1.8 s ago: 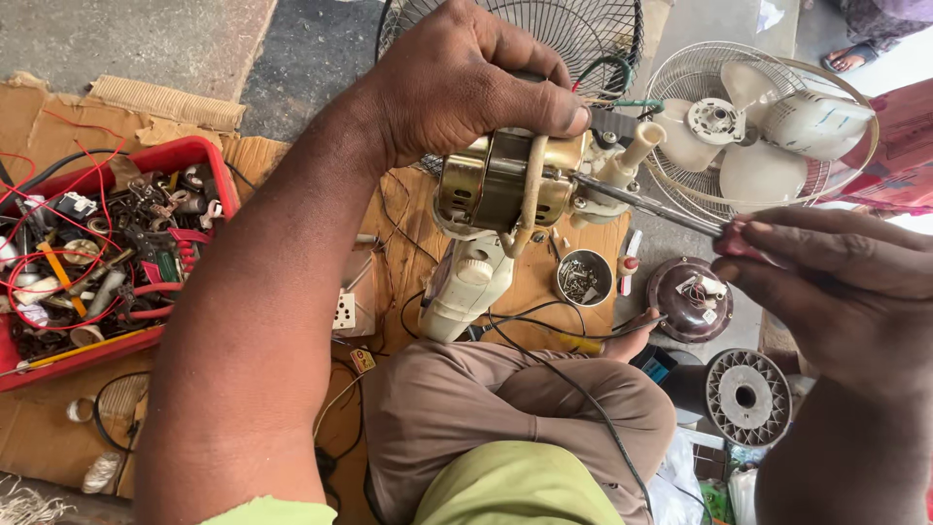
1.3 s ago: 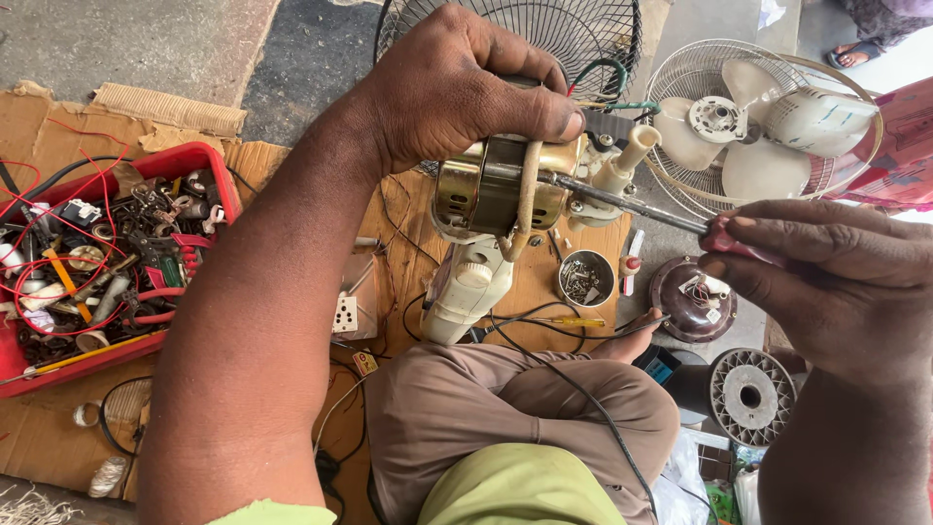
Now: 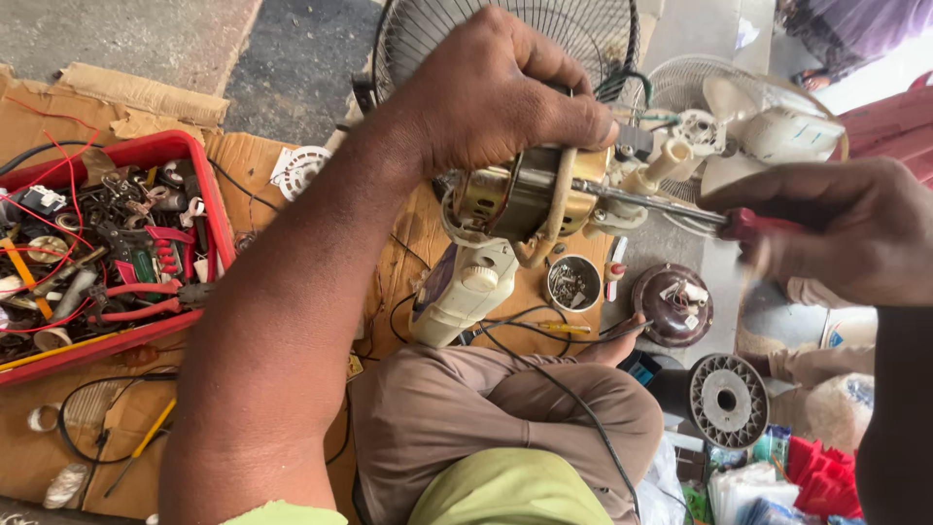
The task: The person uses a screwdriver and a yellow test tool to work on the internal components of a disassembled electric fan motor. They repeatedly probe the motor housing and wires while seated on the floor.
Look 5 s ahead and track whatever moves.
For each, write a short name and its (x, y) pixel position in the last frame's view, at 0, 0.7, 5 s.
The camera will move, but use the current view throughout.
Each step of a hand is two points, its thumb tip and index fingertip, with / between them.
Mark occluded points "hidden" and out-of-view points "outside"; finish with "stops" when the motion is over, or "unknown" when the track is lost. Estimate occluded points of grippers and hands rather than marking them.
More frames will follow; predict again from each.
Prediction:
fan motor assembly on white stand: (528, 194) (587, 183) hidden
red-handled screwdriver: (732, 223) (778, 167) (668, 164)
left hand: (609, 139)/(589, 116) (660, 92)/(603, 95) unknown
right hand: (743, 249)/(728, 209) (798, 178)/(792, 156) (685, 110)/(691, 116)

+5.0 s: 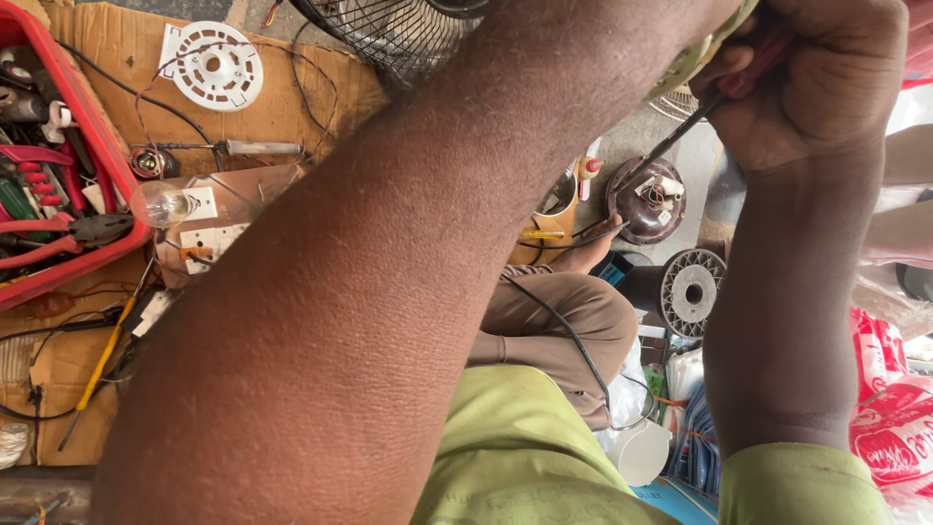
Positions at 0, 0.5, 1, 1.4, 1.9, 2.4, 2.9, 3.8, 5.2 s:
fan motor assembly on white stand: hidden hidden (621, 71) outside outside outside outside outside (502, 13)
red-handled screwdriver: (722, 92) (714, 117) (744, 117) (543, 233) (545, 233) (769, 268) (749, 301) (632, 298) (516, 248)
yellow tester screwdriver: (542, 233) (542, 233) (542, 233) (542, 233) (538, 243) (843, 328) hidden hidden (610, 318)
right hand: (768, 3)/(779, 17) (716, 24)/(705, 33) (672, 114)/(673, 108) (542, 246)/(545, 240) (543, 238)/(546, 231) (694, 251)/(690, 216) (652, 253)/(687, 199) (550, 268)/(598, 229) (471, 303)/(493, 187)

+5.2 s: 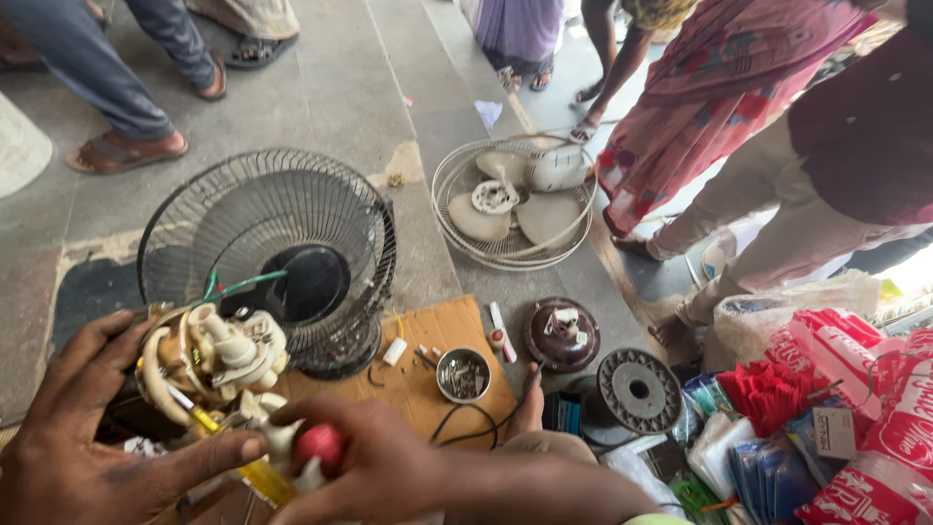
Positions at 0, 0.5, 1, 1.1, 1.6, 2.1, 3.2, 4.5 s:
fan motor assembly on white stand: (204, 362) (221, 391) (180, 421) (183, 421) (184, 425) (175, 432) (199, 415) (197, 406)
red-handled screwdriver: (318, 445) (565, 316) (380, 353) (369, 355) (349, 353) (375, 325) (391, 314) (406, 307)
yellow tester screwdriver: (251, 464) (279, 503) (268, 524) outside outside outside (251, 509) (243, 494)
left hand: (241, 472)/(246, 419) (279, 492)/(165, 351) (268, 514)/(149, 374) (270, 514)/(156, 373) (273, 519)/(156, 373) (270, 523)/(159, 376) (265, 453)/(163, 374) (263, 428)/(146, 352)
right hand: (290, 497)/(288, 418) (604, 309)/(592, 298) (421, 371)/(404, 330) (400, 369)/(386, 332) (373, 369)/(362, 337) (377, 325)/(381, 322) (396, 326)/(398, 292) (409, 302)/(429, 303)

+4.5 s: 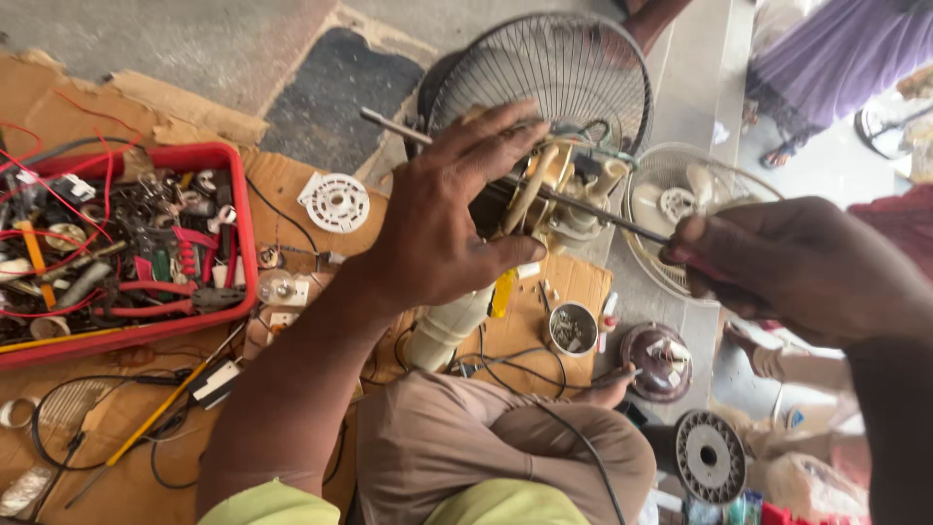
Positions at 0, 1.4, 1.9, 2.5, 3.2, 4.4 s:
fan motor assembly on white stand: (525, 197) (530, 182) (534, 178) (527, 150) (544, 186) (624, 201)
red-handled screwdriver: (678, 246) (695, 249) (702, 241) (618, 275) (658, 259) (617, 247)
yellow tester screwdriver: (503, 289) (481, 286) hidden hidden (644, 232) (603, 220)
left hand: (546, 252)/(540, 126) (547, 238)/(504, 104) (551, 231)/(504, 103) (549, 200)/(493, 90) (498, 245)/(534, 159) (631, 293)/(678, 164)
right hand: (699, 245)/(693, 257) (702, 269)/(698, 248) (704, 251)/(708, 217) (551, 281)/(576, 260) (602, 239)/(608, 211) (584, 231)/(583, 206)

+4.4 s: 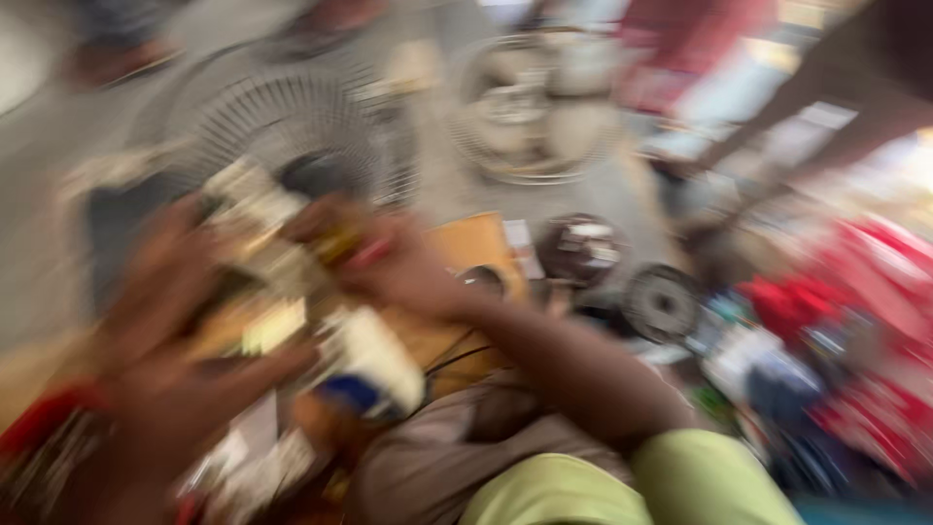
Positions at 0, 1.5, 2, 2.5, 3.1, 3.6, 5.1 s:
fan motor assembly on white stand: (262, 270) (291, 221) (277, 229) (208, 275) (208, 346) (206, 343) (311, 319)
red-handled screwdriver: (367, 251) (398, 178) (429, 187) (461, 196) (458, 201) (439, 117) (321, 155)
yellow tester screwdriver: (335, 244) (375, 181) (401, 193) (427, 205) (411, 208) (382, 194) (244, 179)
left hand: (354, 312)/(273, 206) (352, 228)/(289, 208) (339, 239)/(284, 218) (276, 293)/(196, 246) (282, 336)/(195, 347) (251, 362)/(215, 274) (278, 208)/(282, 268)
right hand: (324, 268)/(312, 247) (376, 149)/(396, 160) unknown

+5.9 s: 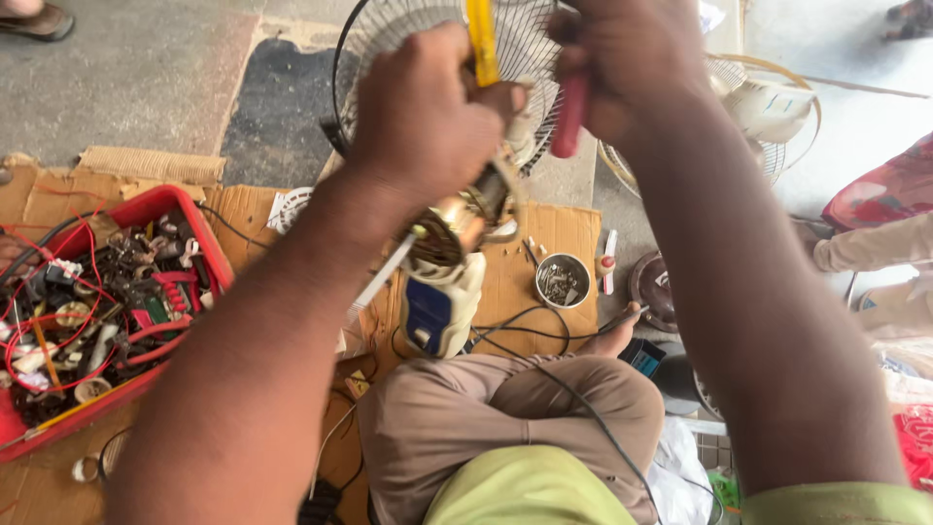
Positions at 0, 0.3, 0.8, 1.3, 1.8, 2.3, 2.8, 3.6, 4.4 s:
fan motor assembly on white stand: (464, 211) (397, 183) (376, 192) (373, 197) (374, 202) (368, 209) (360, 213) (363, 218) (359, 242)
red-handled screwdriver: (571, 88) (676, 139) (585, 195) (585, 191) (586, 183) (588, 194) (588, 200) (541, 237) (555, 271)
yellow tester screwdriver: (481, 41) (434, 39) (425, 40) (453, 46) (464, 48) (455, 55) (441, 63) (442, 93) (456, 136)
left hand: (517, 90)/(490, 86) (458, 105)/(453, 82) (438, 128)/(442, 95) (443, 154)/(460, 122) (445, 162)/(462, 131) (443, 168)/(451, 137) (430, 178)/(450, 145) (427, 180)/(444, 148) (422, 220)/(449, 199)
right hand: outside/(584, 1) (682, 127)/(668, 121) (598, 225)/(601, 180) (589, 222)/(601, 198) (596, 224)/(610, 197) (597, 231)/(595, 193) (609, 212)/(603, 185) (571, 262)/(554, 218) (554, 299)/(544, 256)

